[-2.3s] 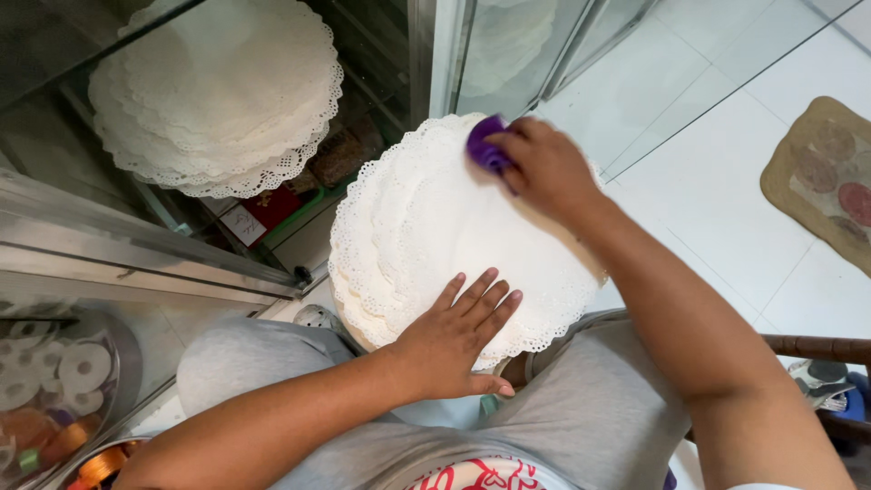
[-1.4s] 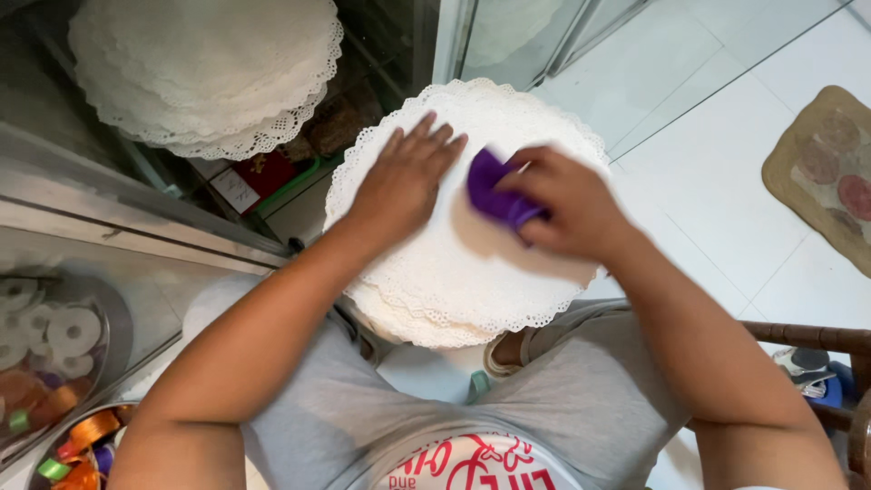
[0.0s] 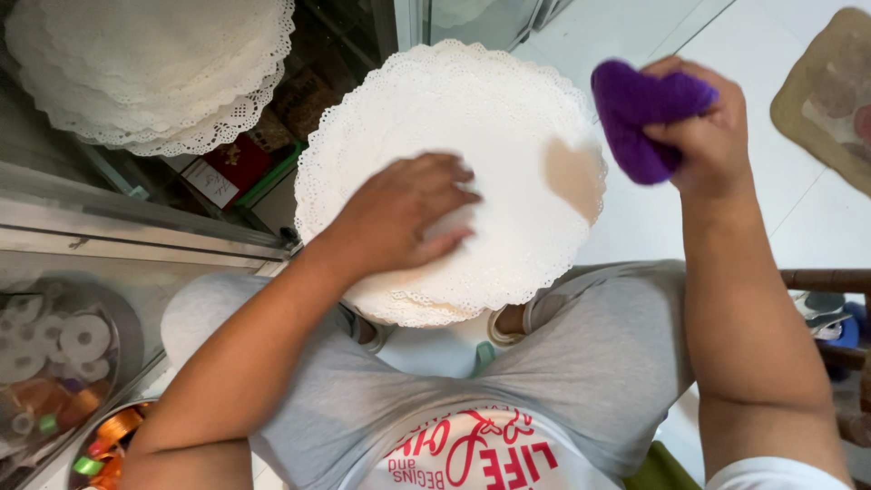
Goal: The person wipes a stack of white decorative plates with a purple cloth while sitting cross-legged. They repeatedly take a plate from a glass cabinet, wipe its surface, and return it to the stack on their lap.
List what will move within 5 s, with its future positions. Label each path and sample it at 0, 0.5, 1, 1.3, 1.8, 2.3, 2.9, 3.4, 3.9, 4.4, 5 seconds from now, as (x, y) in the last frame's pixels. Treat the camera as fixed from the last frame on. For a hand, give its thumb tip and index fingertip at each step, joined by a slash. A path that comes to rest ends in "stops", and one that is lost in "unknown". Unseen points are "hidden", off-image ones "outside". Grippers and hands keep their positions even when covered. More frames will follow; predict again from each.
purple cloth: (644, 116) (620, 107) (620, 109) (620, 108) (639, 99) (630, 106) (465, 200) (516, 106) (542, 130) (566, 191) (492, 130)
white lace paper doily: (479, 195) (477, 192) (478, 190) (477, 190) outside outside (146, 9) stops
left hand: (469, 235)/(478, 201) (472, 314)/(475, 272) (470, 299)/(472, 273) (462, 274)/(481, 257) outside (73, 15)/outside (438, 227)/(427, 167) (432, 231)/(427, 171) (430, 233)/(427, 177) (431, 235)/(429, 170) (430, 238)/(413, 167)
right hand: (653, 135)/(642, 90) (625, 125)/(623, 88) (622, 127)/(623, 88) (624, 125)/(624, 89) (640, 115)/(645, 71) (630, 120)/(632, 75) (481, 228)/(458, 192) (528, 134)/(519, 94) (558, 154)/(551, 125) (593, 208)/(565, 205) (518, 154)/(490, 122)

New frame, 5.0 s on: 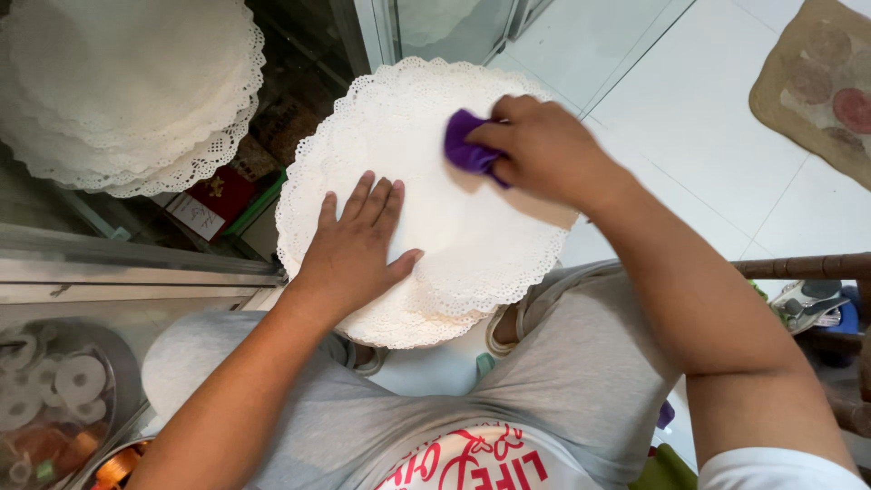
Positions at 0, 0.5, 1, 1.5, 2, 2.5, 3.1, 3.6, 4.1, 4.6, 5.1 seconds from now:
purple cloth: (471, 144) (584, 90) (558, 100) (566, 94) (566, 103) (567, 103) (624, 62) (409, 227) (483, 133) (503, 95) (536, 149)
white lace paper doily: (460, 204) (460, 204) (460, 188) (410, 124) outside (125, 24) (129, 57) stops
left hand: (418, 254)/(397, 185) (458, 287)/(474, 240) (454, 274)/(462, 260) (314, 121)/(283, 63) (4, 17)/(20, 25) (50, 52)/(9, 19) (364, 161)/(366, 122) (385, 234)/(379, 184) (405, 241)/(426, 205) (425, 268)/(435, 228) (427, 269)/(430, 232)
right hand: (498, 165)/(468, 136) (603, 111)/(591, 73) (577, 117)/(560, 87) (579, 107)/(572, 76) (579, 118)/(571, 88) (578, 116)/(570, 89) (624, 71)/(630, 35) (426, 256)/(408, 223) (496, 154)/(484, 119) (520, 119)/(508, 85) (549, 176)/(543, 143)

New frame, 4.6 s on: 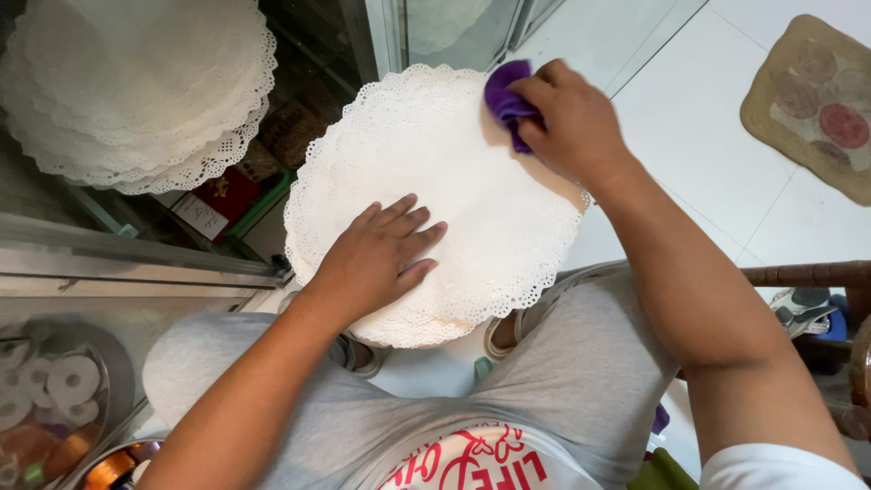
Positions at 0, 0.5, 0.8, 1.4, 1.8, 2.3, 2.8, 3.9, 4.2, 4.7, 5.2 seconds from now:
purple cloth: (510, 99) (541, 152) (585, 121) (634, 98) (613, 114) (604, 114) (521, 138) (482, 105) (466, 259) (606, 108) (575, 113)
white lace paper doily: (476, 204) (476, 204) (473, 181) (428, 120) (131, 2) (151, 31) (138, 56) stops
white lace paper doily: hidden hidden hidden hidden (468, 210) (468, 210) (468, 210) (468, 210) (468, 210) (468, 210) (479, 193)
left hand: (431, 267)/(442, 227) (434, 267)/(437, 232) (466, 277)/(474, 220) (338, 123)/(339, 108) (61, 39)/(30, 29) (86, 60)/(36, 40) (434, 263)/(416, 197) (438, 280)/(407, 198) (438, 279)/(404, 203) (483, 345)/(487, 279) (462, 289)/(475, 274)
right hand: (526, 123)/(515, 90) (553, 179)/(548, 147) (601, 142)/(592, 104) (636, 109)/(647, 79) (617, 123)/(622, 98) (608, 125)/(613, 94) (525, 171)/(517, 122) (503, 129)/(486, 98) (481, 292)/(464, 257) (617, 119)/(615, 92) (588, 126)/(580, 103)

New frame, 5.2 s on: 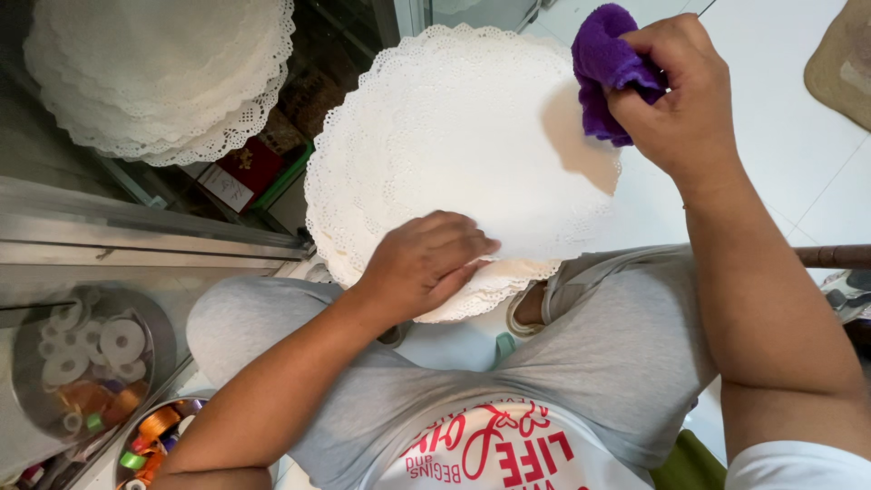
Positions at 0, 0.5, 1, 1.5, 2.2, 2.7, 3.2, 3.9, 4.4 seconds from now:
purple cloth: (610, 69) outside (412, 179) (437, 226) (636, 78) (619, 86) (626, 89) (687, 36) (621, 68)
white lace paper doily: (501, 161) (523, 112) (496, 172) (500, 168) (351, 45) outside (170, 5) (170, 28) (170, 28)
left hand: (481, 262)/(495, 247) (390, 148)/(344, 80) (399, 190)/(388, 152) (390, 192)/(385, 158) (222, 32)/outside (50, 10)/outside (120, 42)/outside (285, 35)/outside (331, 75)/(339, 85)
right hand: (625, 84)/(616, 58) (696, 10)/outside (438, 204)/(414, 170) (461, 245)/(434, 217) (649, 94)/(646, 50) (628, 98)/(621, 64) (636, 102)/(629, 67) (696, 37)/(685, 12) (634, 61)/(619, 52)

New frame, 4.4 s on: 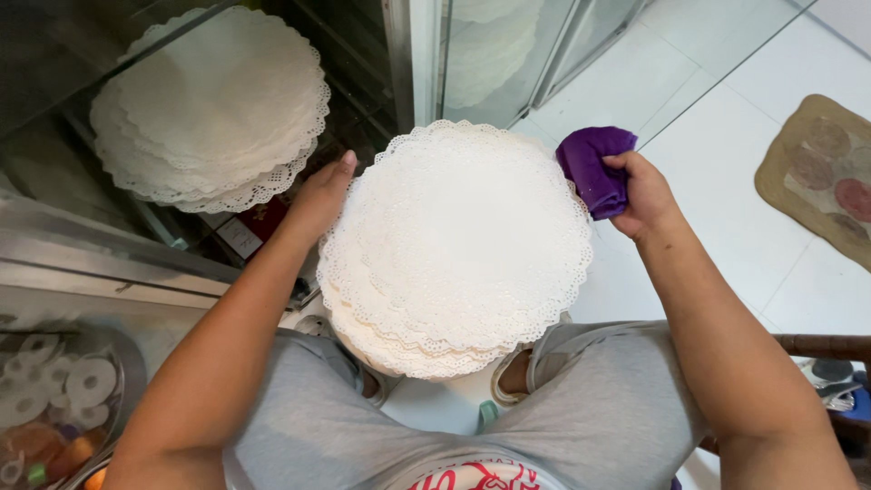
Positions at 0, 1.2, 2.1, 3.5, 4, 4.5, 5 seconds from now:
purple cloth: (595, 167) (575, 179) (556, 189) (460, 151) (435, 163) (480, 229) (405, 256)
stack of white paper doilies: (453, 249) (446, 246) (432, 249) stops
white lace paper doily: (474, 234) (457, 242) (444, 247) (448, 255) stops
left hand: (352, 151)/(355, 158) (370, 189)/(351, 165) (323, 218)/(294, 199) (452, 340)/(456, 315) (450, 336)/(455, 318) (453, 330)/(413, 264) (437, 314)/(383, 249)
right hand: (604, 163)/(593, 154) (582, 172)/(569, 167) (557, 184)/(547, 177) (479, 177)/(465, 147) (459, 184)/(438, 157) (494, 260)/(484, 224) (436, 276)/(402, 249)

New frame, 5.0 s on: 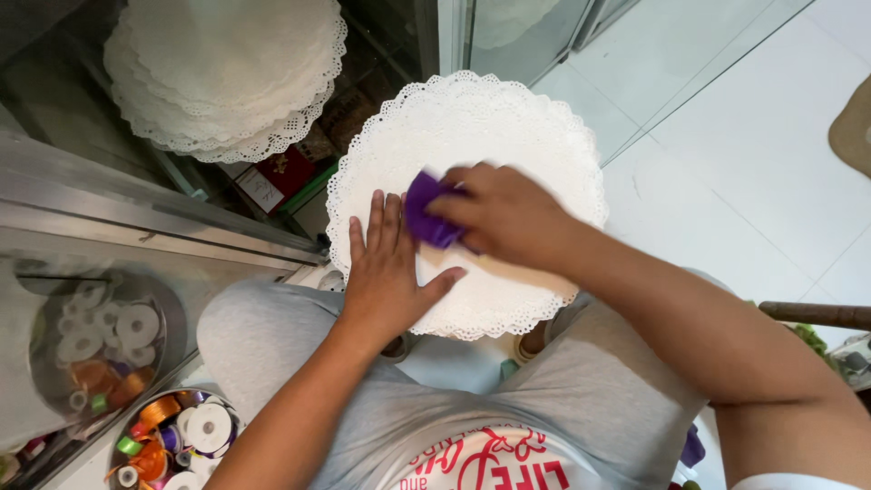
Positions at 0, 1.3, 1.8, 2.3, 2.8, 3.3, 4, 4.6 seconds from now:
purple cloth: (431, 210) (529, 155) (528, 96) (532, 183) (647, 115) (622, 124) (645, 164) (525, 145)
white lace paper doily: (476, 214) (476, 214) (476, 214) (476, 214) (490, 196) (495, 188) (537, 104) (503, 187)
left hand: (463, 272)/(408, 203) (403, 232)/(397, 187) (400, 235)/(399, 185) (427, 256)/(419, 205) (473, 320)/(481, 267) (463, 277)/(459, 273) (378, 112)/(305, 22) (411, 198)/(394, 135)
right hand: (464, 232)/(428, 202) (555, 185)/(524, 143) (550, 117)/(543, 90) (552, 215)/(534, 170) (661, 124)/(659, 91) (639, 137)/(629, 106) (654, 133)/(642, 137) (528, 172)/(525, 124)

